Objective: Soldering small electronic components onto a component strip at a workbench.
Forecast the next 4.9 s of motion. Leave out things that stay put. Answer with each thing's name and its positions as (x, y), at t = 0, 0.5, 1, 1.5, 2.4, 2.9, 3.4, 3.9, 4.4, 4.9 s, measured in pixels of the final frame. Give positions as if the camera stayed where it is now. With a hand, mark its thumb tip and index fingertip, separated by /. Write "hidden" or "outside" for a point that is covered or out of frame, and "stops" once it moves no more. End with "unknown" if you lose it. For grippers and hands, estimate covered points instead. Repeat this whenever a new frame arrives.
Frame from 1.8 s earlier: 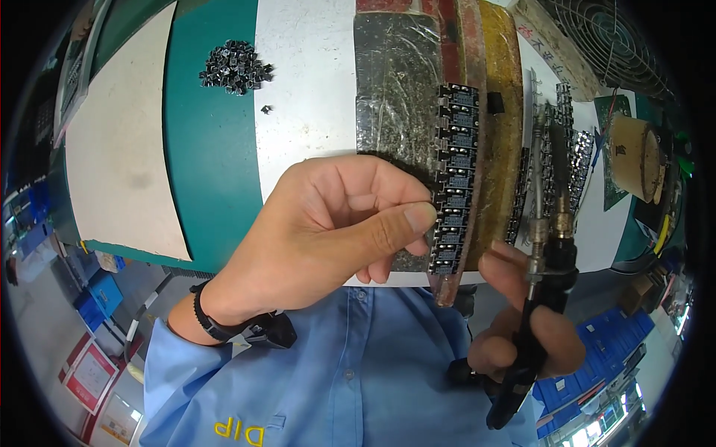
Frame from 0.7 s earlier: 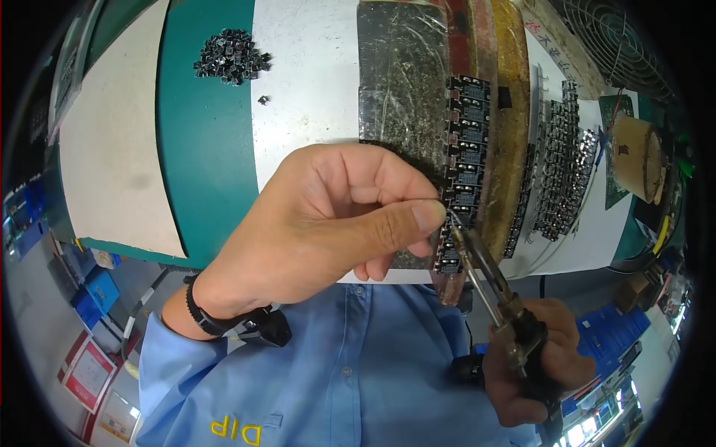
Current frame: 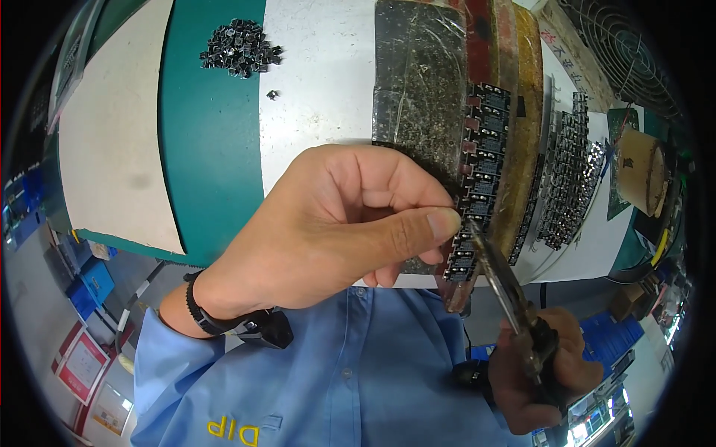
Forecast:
black-handled soldering iron with solder feed tube: (538, 337) (533, 339) (543, 344) (542, 277) (556, 330) (530, 336) (533, 343) (548, 345) (642, 254) (543, 344)
left hand: (447, 222)/(439, 221) (447, 225)/(438, 224) (446, 226)/(438, 222) (445, 209)/(437, 218) (443, 219)/(435, 222) (442, 219)/(437, 220) (441, 223)/(439, 222) (444, 218)/(441, 219) (414, 212)/(417, 216) (440, 207)/(438, 216)
right hand: (536, 411)/(568, 359) (529, 422)/(564, 355) (548, 423)/(573, 364) (503, 351)/(547, 334) (505, 418)/(559, 365) (509, 428)/(560, 352) (526, 426)/(562, 368) (542, 400)/(574, 353) (651, 282)/(654, 258) (555, 424)/(592, 351)

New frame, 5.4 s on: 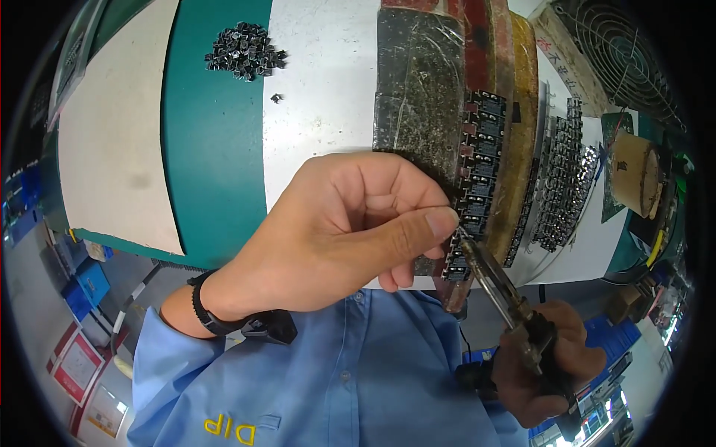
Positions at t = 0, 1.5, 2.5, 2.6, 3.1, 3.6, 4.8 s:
black-handled soldering iron with solder feed tube: (535, 333) (575, 323) (510, 321) (514, 324) (525, 277) (571, 283) (568, 285)
small black and silver component: (276, 98) (276, 98) (415, 314) (418, 317) (420, 286) (447, 229) (455, 232)
left hand: (441, 220)/(434, 225) (429, 199)/(435, 218) (404, 325)/(404, 323) (404, 325)/(402, 325) (409, 293)/(411, 294) (438, 230)/(429, 235) (449, 237)/(437, 236)
right hand: (535, 415)/(565, 344) (574, 407)/(601, 321) (411, 335)/(481, 360) (410, 336)/(476, 364) (426, 326)/(459, 311) (495, 336)/(551, 318) (546, 339)/(508, 314)

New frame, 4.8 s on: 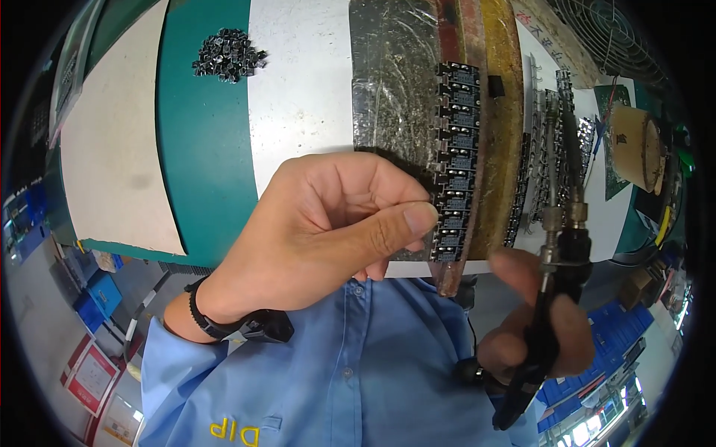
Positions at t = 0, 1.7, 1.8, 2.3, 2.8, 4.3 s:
black-handled soldering iron with solder feed tube: (568, 263) (522, 327) (523, 327) (523, 328) (523, 333) (561, 323)
right hand: (549, 322)/(507, 297) (504, 424)/(551, 342) (504, 425)/(548, 343) (517, 431)/(554, 347) (524, 427)/(556, 347) (568, 396)/(593, 316)

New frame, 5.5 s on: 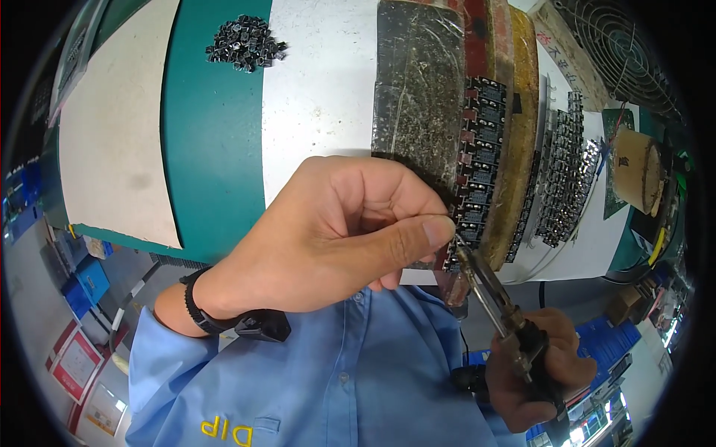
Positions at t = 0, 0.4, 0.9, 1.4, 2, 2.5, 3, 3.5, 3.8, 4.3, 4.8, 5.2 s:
black-handled soldering iron with solder feed tube: (528, 341) (539, 344) (548, 274) (525, 268) (533, 265) (530, 264) (533, 269) (565, 297) (535, 296) (536, 309) (526, 301) (510, 330)
pile of small black and silver components: (245, 44) (245, 44) (245, 44) (245, 44) (247, 48) (267, 52) (246, 89) stops
small black and silver component: hidden hidden hidden hidden hidden hidden hidden hidden (445, 287) (434, 311) (432, 310) (427, 323)
left hand: (438, 233)/(433, 232) (442, 229)/(434, 232) (434, 216)/(433, 234) (416, 192)/(416, 226) (277, 45)/outside (306, 113)/(313, 44) (276, 4)/(255, 3) (387, 186)/(390, 205) (422, 286)/(433, 304) (414, 302)/(422, 304) (417, 315)/(419, 309) (411, 322)/(414, 318)
right hand: (526, 429)/(559, 352) (532, 426)/(561, 349) (517, 373)/(567, 336) (453, 317)/(506, 306) (473, 312)/(509, 280) (478, 307)/(511, 276) (483, 306)/(517, 278) (484, 328)/(549, 314) (426, 310)/(510, 341) (429, 325)/(510, 344) (424, 325)/(462, 344) (422, 340)/(461, 378)

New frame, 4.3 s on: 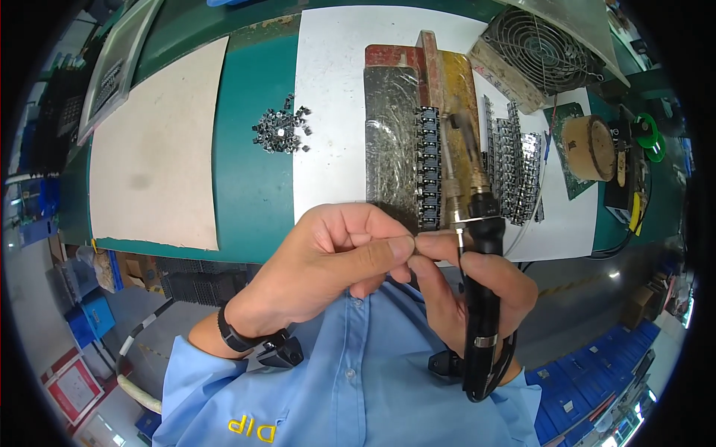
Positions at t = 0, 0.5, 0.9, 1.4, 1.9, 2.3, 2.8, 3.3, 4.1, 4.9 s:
black-handled soldering iron with solder feed tube: (484, 229) (485, 239) (475, 256) (480, 236) (483, 248) (488, 247) (476, 233) (473, 239) (469, 242) (496, 233)
small black and silver component: (415, 246) (416, 255) (413, 261) (418, 261) (423, 260) (424, 263) (404, 265) (404, 271) (401, 281) (418, 213)
left hand: (401, 241)/(409, 251) (405, 254)/(408, 257) (402, 261)/(405, 265) (395, 257)/(399, 248) (411, 271)/(419, 266) (408, 272)/(415, 269) (393, 269)/(397, 258) (396, 275)/(398, 259) (390, 283)/(392, 273) (407, 214)/(408, 219)
right hand: (416, 267)/(467, 245) (416, 278)/(440, 269) (414, 284)/(444, 290) (425, 278)/(472, 259) (432, 280)/(473, 277) (435, 281)/(479, 272) (419, 276)/(467, 256) (408, 281)/(441, 278) (406, 286)/(438, 291) (440, 287)/(474, 261)

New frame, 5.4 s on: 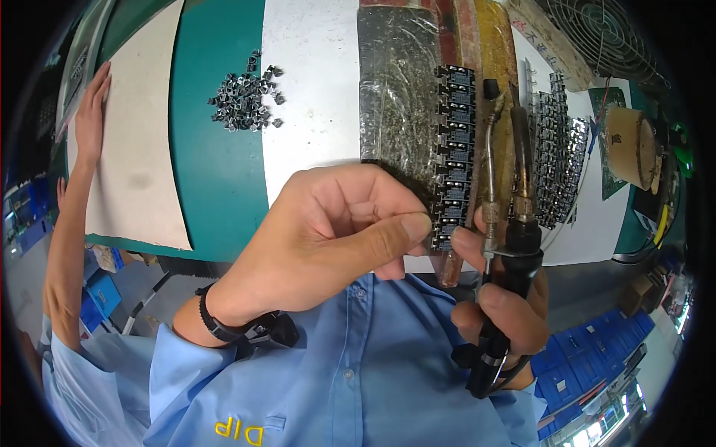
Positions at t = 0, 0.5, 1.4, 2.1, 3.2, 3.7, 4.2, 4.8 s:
black-handled soldering iron with solder feed tube: (518, 255) (516, 254) (559, 293) (523, 335) (526, 329) (520, 332) (534, 334) (570, 296)
left hand: (415, 223)/(414, 223) (421, 225)/(417, 223) (421, 227)/(419, 226) (422, 226)/(419, 225) (424, 228)/(419, 229) (424, 229)/(419, 231) (424, 229)/(420, 230) (411, 207)/(416, 216)
right hand: (441, 311)/(491, 290) (442, 319)/(490, 291) (509, 397)/(561, 329) (516, 430)/(555, 353) (522, 417)/(557, 346) (515, 426)/(550, 346) (524, 421)/(560, 345) (547, 414)/(581, 324)

